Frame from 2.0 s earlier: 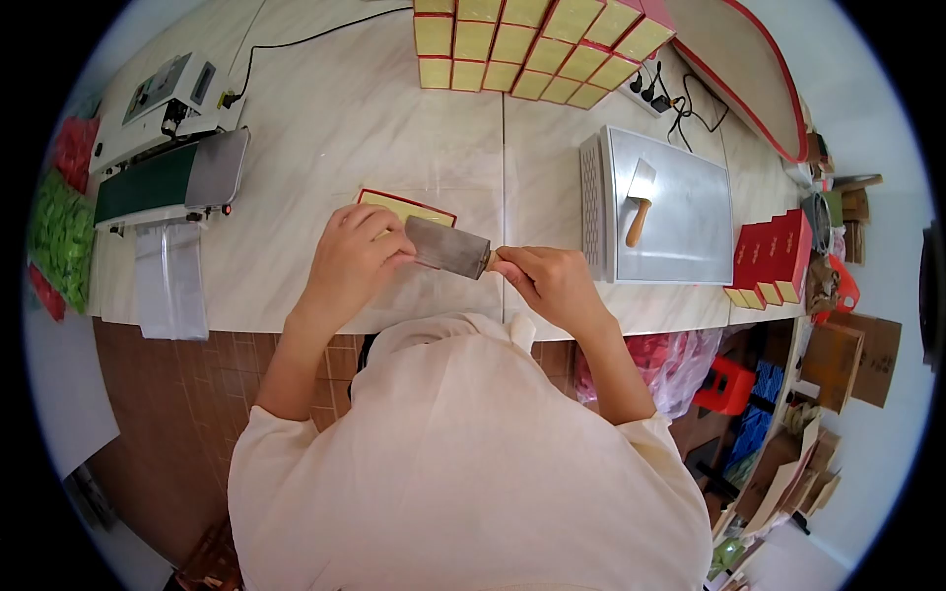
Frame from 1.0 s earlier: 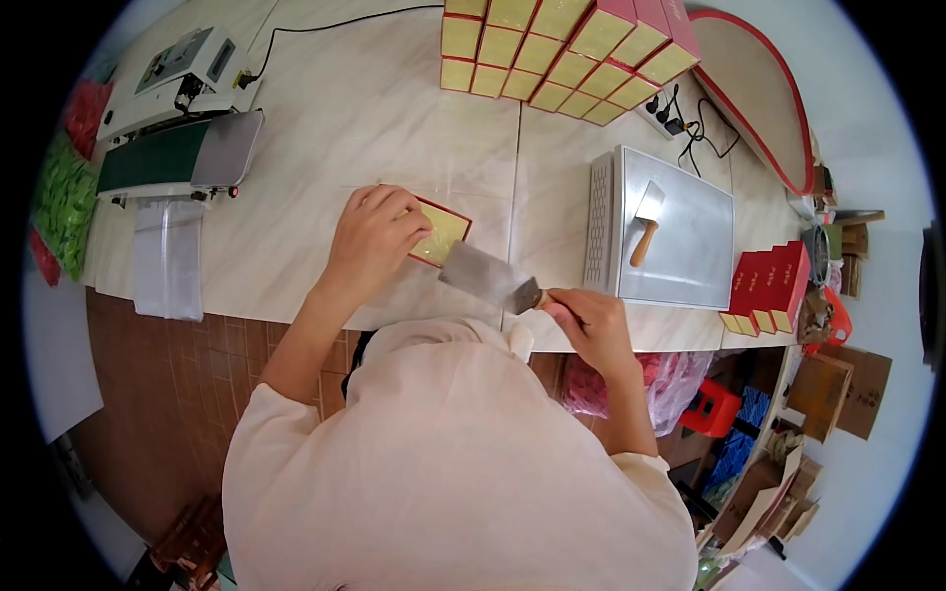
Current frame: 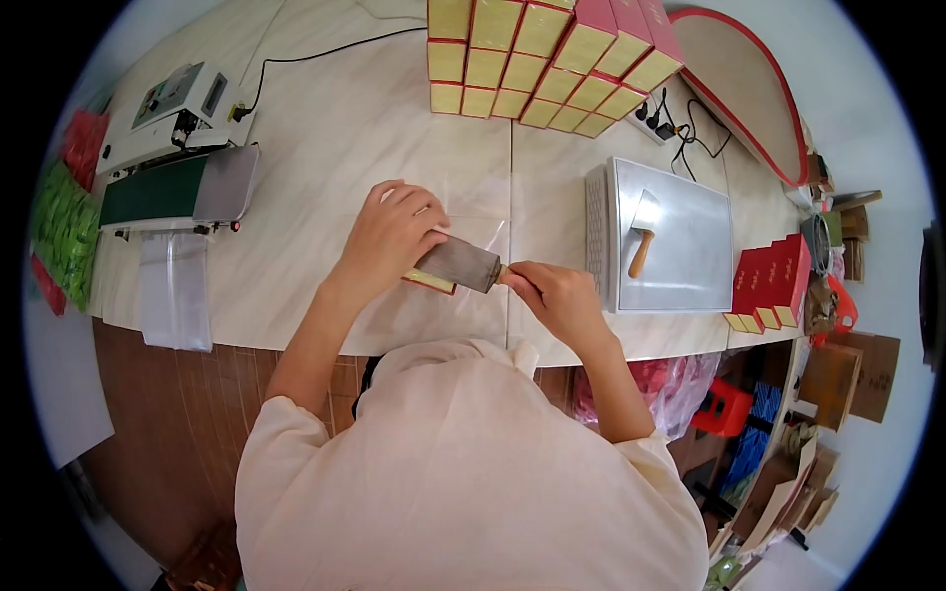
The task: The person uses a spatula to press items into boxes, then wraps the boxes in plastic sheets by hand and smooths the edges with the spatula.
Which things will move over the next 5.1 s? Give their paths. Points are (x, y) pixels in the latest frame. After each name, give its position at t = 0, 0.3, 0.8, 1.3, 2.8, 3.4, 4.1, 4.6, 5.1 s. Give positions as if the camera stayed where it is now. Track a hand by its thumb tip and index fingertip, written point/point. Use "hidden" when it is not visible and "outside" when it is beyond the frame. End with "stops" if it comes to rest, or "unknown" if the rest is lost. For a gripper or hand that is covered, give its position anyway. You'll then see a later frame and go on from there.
metal spatula with wooden handle: (483, 270) (483, 271) (601, 254) (665, 274) stops
metal spatula with wooden handle: (645, 232) (645, 232) (645, 232) (645, 232) (645, 232) (646, 229) (523, 285) (489, 296) (477, 273)
red box with yellow ends: (424, 263) (425, 269) (417, 259) (423, 240) (406, 244) stops
left hand: (439, 236)/(438, 225) (424, 253)/(422, 254) (377, 255)/(354, 193) (411, 270)/(394, 207) (355, 243)/(342, 224) (436, 257)/(419, 271) (429, 250)/(418, 250) (400, 241)/(400, 236) (399, 245)/(401, 243)
right hand: (502, 280)/(515, 276) (502, 279)/(518, 281) (633, 265)/(619, 275) (656, 285)/(659, 289) (430, 291)/(457, 234) (634, 245)/(651, 246) (554, 307)/(564, 292) (515, 321)/(523, 306) (505, 298)/(509, 282)

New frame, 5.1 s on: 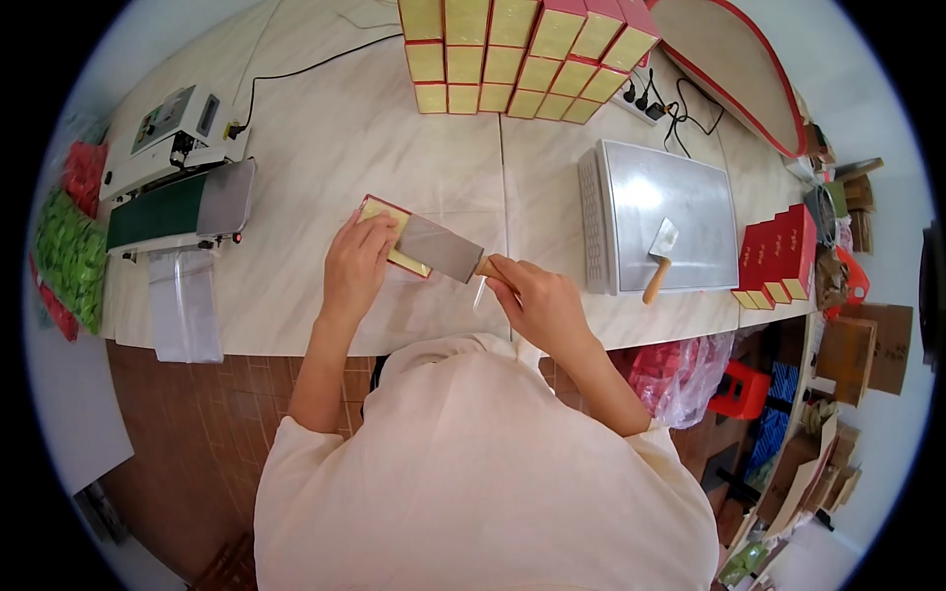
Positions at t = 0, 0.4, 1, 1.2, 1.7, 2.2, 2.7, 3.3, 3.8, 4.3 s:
metal spatula with wooden handle: (463, 259) (463, 259) (478, 243) (443, 250) (419, 254) (417, 259) (467, 283) (422, 291) (435, 261) (471, 285)
left hand: (387, 238)/(388, 236) (386, 241)/(389, 239) (377, 246)/(382, 238) (348, 259)/(361, 227) (395, 277)/(399, 252) (402, 248)/(399, 247) (405, 243)/(394, 240) (403, 232)/(396, 218) (322, 211)/(369, 190) (325, 200)/(371, 190)
right hand: (493, 282)/(496, 265) (494, 280)/(495, 265) (507, 265)/(511, 247) (472, 274)/(473, 253) (453, 276)/(452, 256) (446, 279)/(445, 262) (506, 299)/(504, 284) (460, 299)/(459, 286) (471, 277)/(473, 265) (505, 307)/(509, 290)

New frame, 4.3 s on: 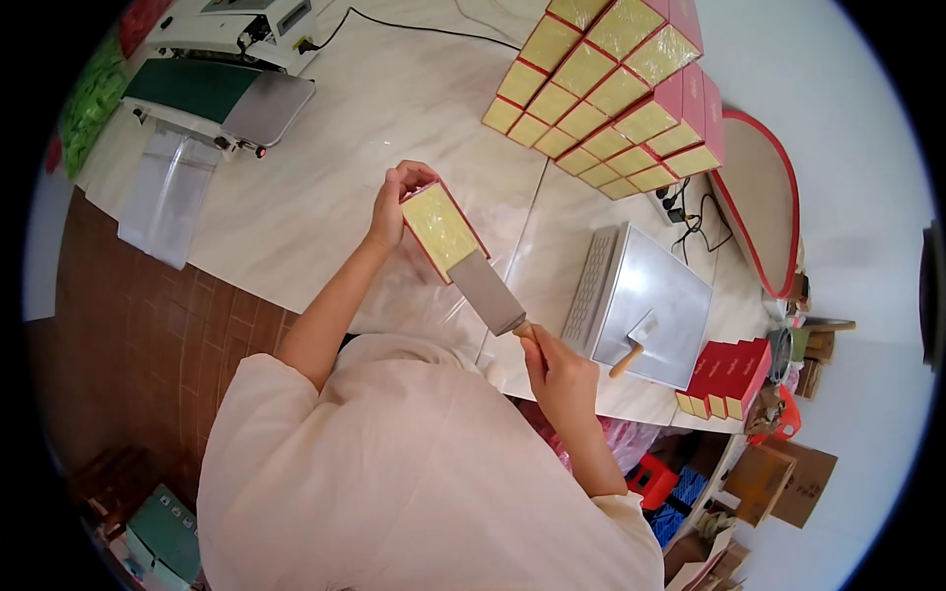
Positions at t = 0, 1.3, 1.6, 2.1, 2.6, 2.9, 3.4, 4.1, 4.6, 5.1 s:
metal spatula with wooden handle: (503, 310) (460, 248) (465, 244) (468, 255) (519, 264) (640, 291) (649, 302) (637, 306) stops
red box with yellow ends: (442, 230) (441, 235) (437, 231) (436, 231) (430, 231) (426, 225) (427, 230) (465, 245) (446, 249) (663, 216)
left hand: (389, 165)/(432, 177) (386, 169)/(423, 181) (385, 169)/(422, 179) (386, 169)/(419, 178) (395, 165)/(421, 175) (396, 168)/(416, 170) (402, 182)/(433, 181) (453, 232)/(484, 223) (437, 251)/(448, 258) (402, 248)/(405, 221)
right hand: (524, 342)/(532, 328) (476, 283)/(487, 277) (472, 277)/(489, 274) (471, 283)/(486, 275) (525, 280)/(527, 285) (636, 301)/(627, 310) (595, 294)/(624, 290) (446, 287)/(481, 260) (440, 296)/(475, 270) (681, 253)/(688, 241)

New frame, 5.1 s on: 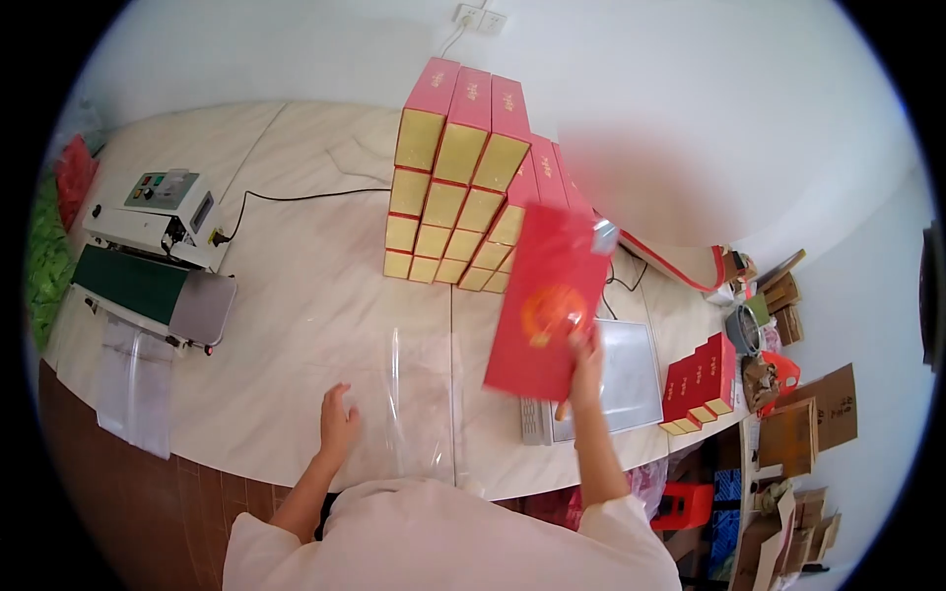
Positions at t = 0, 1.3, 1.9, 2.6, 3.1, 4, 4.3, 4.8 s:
red box with yellow ends: (550, 303) (537, 162) stops
clear plastic sheet: (392, 406) (379, 406) (389, 412) (387, 420) (392, 409) (402, 416) (421, 421) (429, 407)
left hand: (351, 409)/(345, 386) (363, 447)/(342, 412) (363, 448)/(352, 410) (346, 476)/(326, 448) (356, 449)/(346, 418) (381, 416)/(375, 390) (403, 430)/(394, 405) (431, 418)/(424, 389)
right hand: (570, 331)/(578, 313) (365, 442)/(359, 415) (444, 429)/(456, 404) (458, 440)/(471, 420) (465, 443)/(481, 423) (677, 430)/(709, 442) (713, 378)/(741, 385) (711, 377)/(733, 380)

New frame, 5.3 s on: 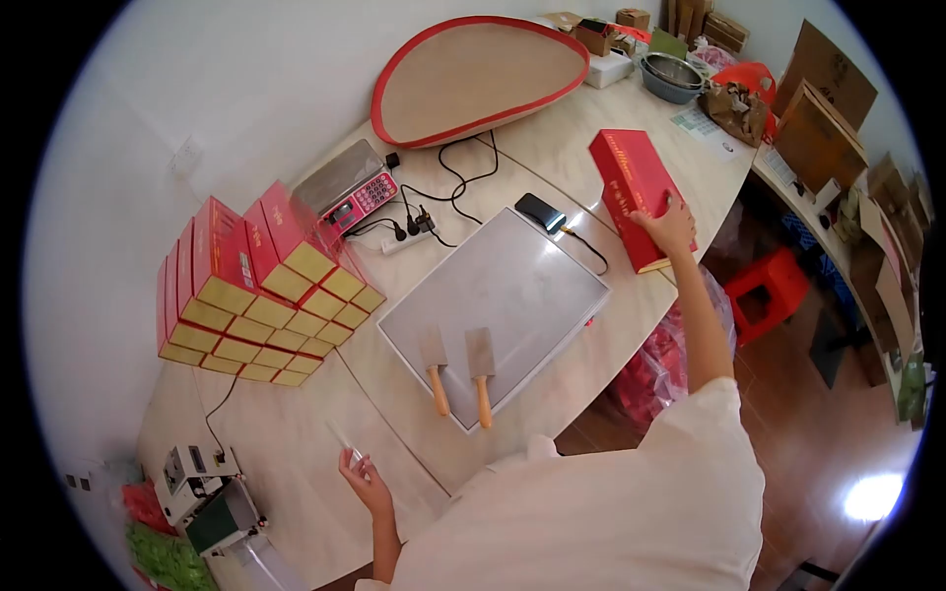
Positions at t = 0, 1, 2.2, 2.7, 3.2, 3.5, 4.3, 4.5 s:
red box with yellow ends: (643, 195) (346, 523) (349, 468) (341, 470) (345, 476) stops
clear plastic sheet: (367, 465) (275, 485) (334, 494) (340, 498) (329, 504) (330, 504) (330, 492) (328, 488)
left hand: (367, 462)/(344, 450) (310, 528)/(325, 511) (350, 501)/(329, 488) (349, 506)/(343, 498) (338, 506)/(334, 495) (328, 492)/(319, 478) (322, 469)/(309, 462) (329, 472)/(322, 463)
right hand: (631, 216)/(670, 188) (312, 537)/(316, 504) (340, 496)/(321, 469) (334, 500)/(316, 478) (357, 533)/(336, 512) (355, 534)/(358, 535) (371, 521)/(379, 522) (371, 523)/(380, 524)

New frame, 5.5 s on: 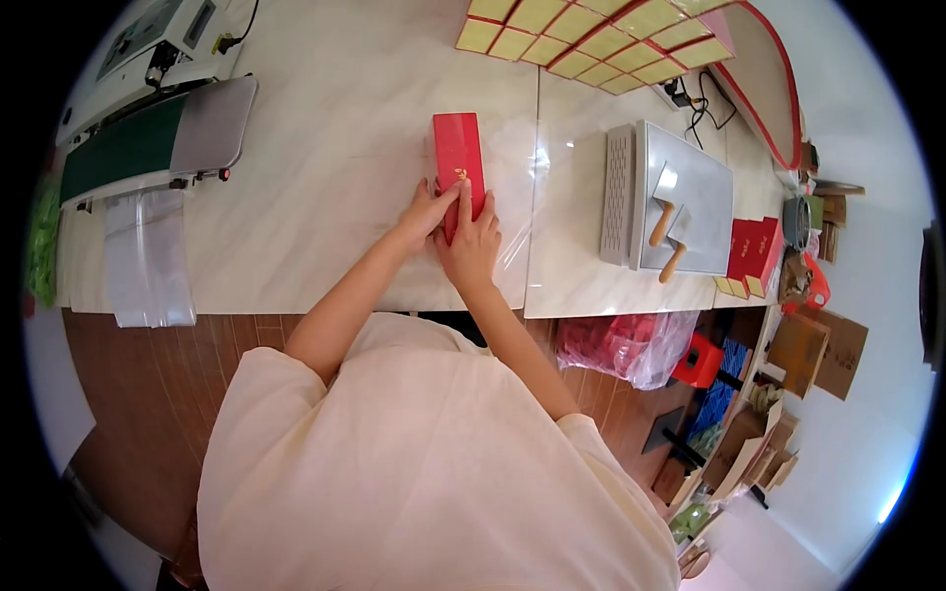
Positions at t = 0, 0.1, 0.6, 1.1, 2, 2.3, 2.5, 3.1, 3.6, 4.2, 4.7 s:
red box with yellow ends: (460, 177) (459, 176) (543, 217) (591, 163) (448, 223) (450, 220) (450, 220) (436, 234) (440, 207) stops
clear plastic sheet: (485, 199) (487, 196) (463, 210) (473, 214) (452, 184) (458, 180) (456, 179) (447, 190) (442, 192) (445, 198) (452, 201)
left hand: (460, 178)/(432, 187) (462, 177)/(438, 188) (427, 206)/(426, 200) (429, 203)/(442, 208) (415, 154)/(434, 130) (439, 157)/(442, 149) (438, 144)/(436, 143) (436, 147)/(434, 148) (419, 182)/(437, 167) (415, 204)/(431, 184) (421, 228)/(433, 190)
right hand: (439, 228)/(467, 183) (442, 229)/(471, 185) (552, 232)/(581, 213) (582, 217)/(631, 170) (477, 252)/(445, 216) (475, 253)/(445, 214) (475, 252)/(444, 215) (462, 263)/(432, 231) (467, 233)/(441, 199) (469, 214)/(454, 178) (502, 202)/(491, 176)

